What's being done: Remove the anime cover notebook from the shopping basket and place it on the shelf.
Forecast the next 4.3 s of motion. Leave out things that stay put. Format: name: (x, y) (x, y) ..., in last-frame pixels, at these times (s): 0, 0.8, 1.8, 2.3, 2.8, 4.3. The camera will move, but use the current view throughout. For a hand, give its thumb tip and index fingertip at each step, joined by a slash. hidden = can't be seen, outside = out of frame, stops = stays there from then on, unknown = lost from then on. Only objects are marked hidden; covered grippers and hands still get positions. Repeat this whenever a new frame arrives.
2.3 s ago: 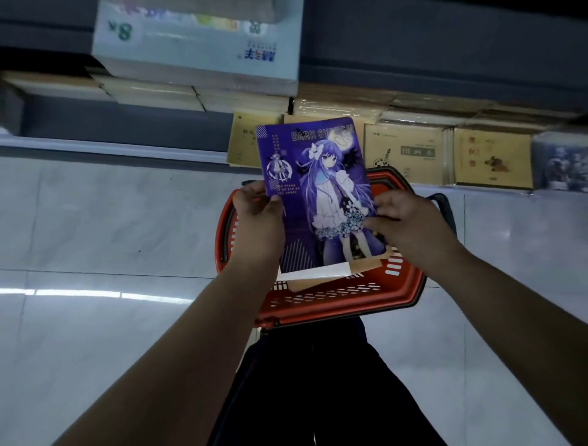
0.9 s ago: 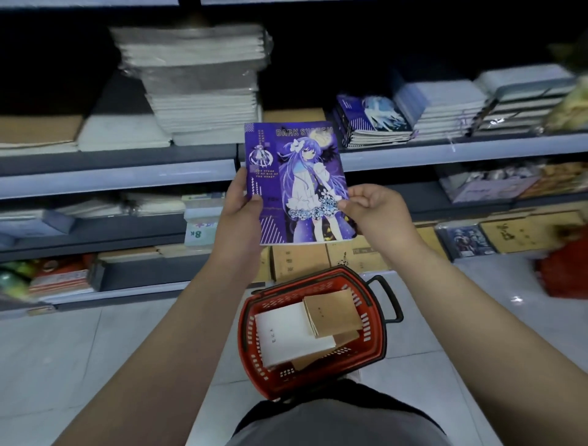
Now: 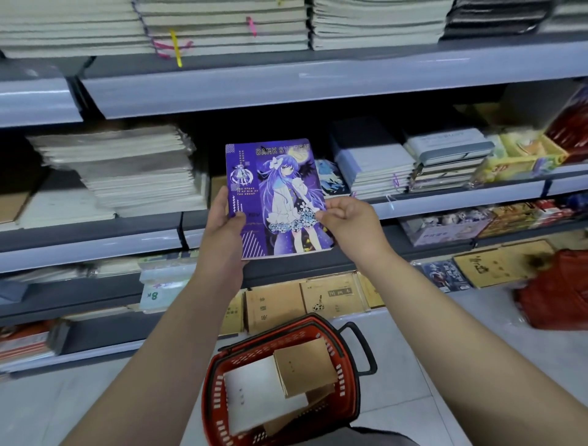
purple anime cover notebook: (277, 199) (302, 193) (313, 191) (314, 181) (312, 174) (318, 178)
left hand: (240, 214)/(232, 185) (284, 202)/(270, 177) (323, 202)/(297, 173) (312, 200)/(309, 179) (301, 202)/(305, 184) (231, 207)/(249, 202)
right hand: (315, 211)/(321, 205) (335, 194)/(337, 190) (331, 207)/(340, 191) (328, 222)/(328, 201) (339, 201)/(329, 192) (298, 185)/(290, 181)

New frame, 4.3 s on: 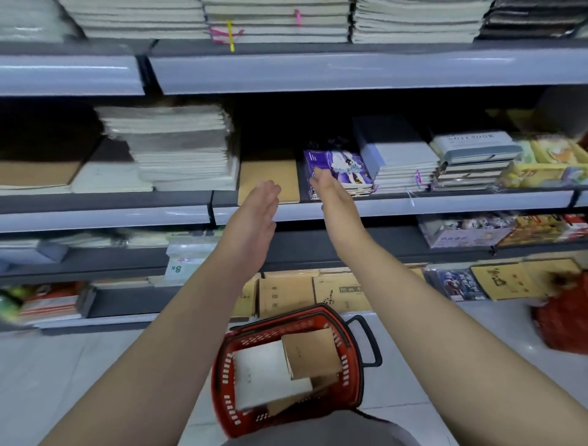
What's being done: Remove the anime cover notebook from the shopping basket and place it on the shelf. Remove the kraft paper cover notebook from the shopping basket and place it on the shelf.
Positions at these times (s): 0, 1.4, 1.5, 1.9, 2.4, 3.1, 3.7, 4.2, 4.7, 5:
kraft paper cover notebook: (311, 353) (311, 353) (311, 353) (311, 353) (311, 353) (308, 353) (307, 348) (293, 353) (281, 333) (280, 320)
right hand: (322, 169)/(315, 167) (291, 275)/(282, 276) (293, 281)/(285, 283) (296, 298)/(292, 303) (301, 318)/(298, 319) (295, 346)/(299, 330) (298, 341)/(300, 325) (306, 329)/(300, 326) (306, 321)/(299, 315) (310, 311)/(305, 302)

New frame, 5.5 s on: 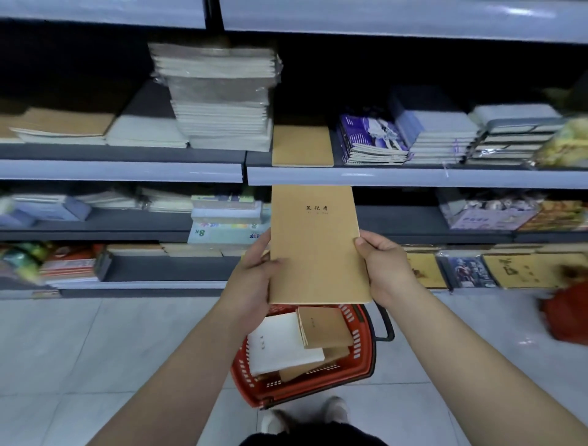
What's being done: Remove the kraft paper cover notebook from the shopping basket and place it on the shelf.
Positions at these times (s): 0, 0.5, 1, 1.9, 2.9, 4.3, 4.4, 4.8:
kraft paper cover notebook: (317, 244) (318, 214) (314, 179) (306, 150) (300, 149) (302, 149) stops
left hand: (283, 265)/(288, 227) (280, 244)/(280, 201) (283, 202)/(285, 165) (281, 160)/(281, 141) (279, 159)/(284, 149) (280, 162)/(282, 147) (278, 160)/(281, 145) (277, 158)/(277, 157)
right hand: (356, 241)/(349, 233) (360, 209)/(354, 203) (350, 176)/(344, 166) (311, 157)/(328, 138) (321, 158)/(330, 152) (327, 157)/(330, 146) (323, 152)/(332, 140) (317, 156)/(323, 147)

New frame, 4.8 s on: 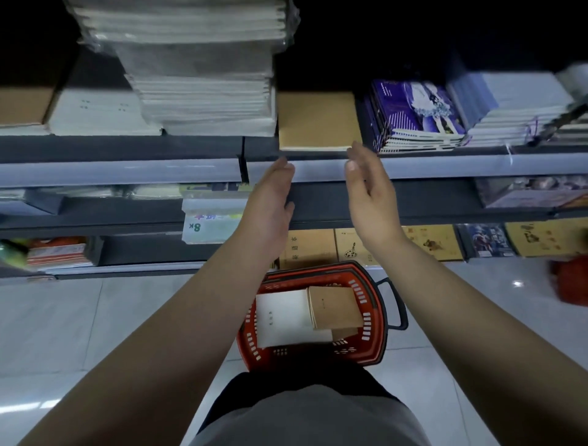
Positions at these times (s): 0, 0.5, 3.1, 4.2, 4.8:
kraft paper cover notebook: (335, 307) (335, 307) (329, 310) (329, 277) (331, 248)
left hand: (291, 166)/(288, 156) (306, 223)/(303, 213) (316, 301)/(321, 304) (301, 267)/(299, 247) (292, 239)/(296, 204)
right hand: (347, 162)/(353, 142) (341, 222)/(344, 208) (332, 298)/(331, 293) (359, 279)/(349, 264) (371, 254)/(361, 232)

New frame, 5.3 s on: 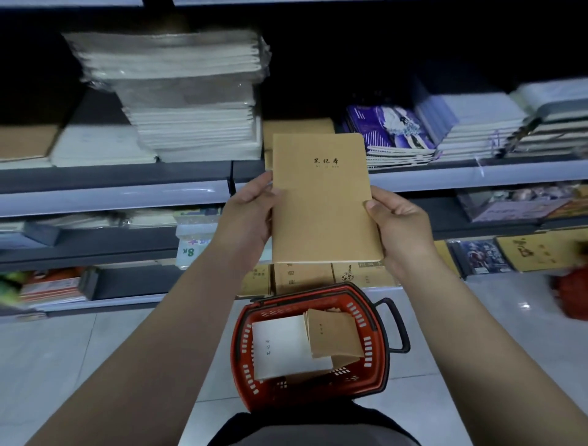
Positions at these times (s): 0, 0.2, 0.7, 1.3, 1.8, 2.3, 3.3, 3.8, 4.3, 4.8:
kraft paper cover notebook: (324, 198) (321, 185) (305, 165) (301, 159) (302, 146) stops
left hand: (276, 193)/(281, 173) (283, 192)/(291, 168) (291, 194)/(283, 163) (273, 186)/(275, 169) (273, 185)/(269, 162) (271, 179)/(268, 151) unknown
right hand: (367, 205)/(360, 191) (362, 188)/(359, 180) (348, 162)/(344, 160) (322, 193)/(328, 167) (337, 163)/(345, 163) (328, 159)/(332, 167) (370, 164)/(359, 169) (373, 219)/(361, 218) (352, 266)/(347, 268) (339, 290)/(335, 293)

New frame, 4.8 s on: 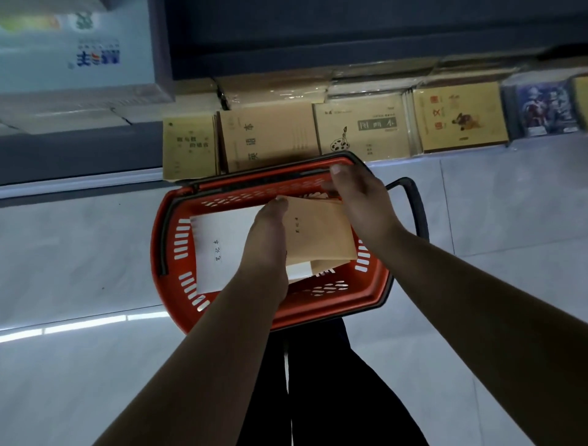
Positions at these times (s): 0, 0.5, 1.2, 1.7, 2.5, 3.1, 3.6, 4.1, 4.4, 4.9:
kraft paper cover notebook: (317, 230) (317, 230) (307, 230) (312, 223) (269, 185) (196, 119) hidden hidden hidden hidden
left hand: (285, 201)/(289, 207) (291, 230)/(290, 233) (299, 246)/(297, 235) (285, 236)/(290, 221) (241, 206)/(225, 162) (169, 170)/(145, 83) unknown
right hand: (332, 163)/(322, 170) (312, 194)/(307, 200) (305, 215)/(301, 213) (332, 199)/(327, 193) (333, 179)/(324, 166) (345, 136)/(348, 71) unknown

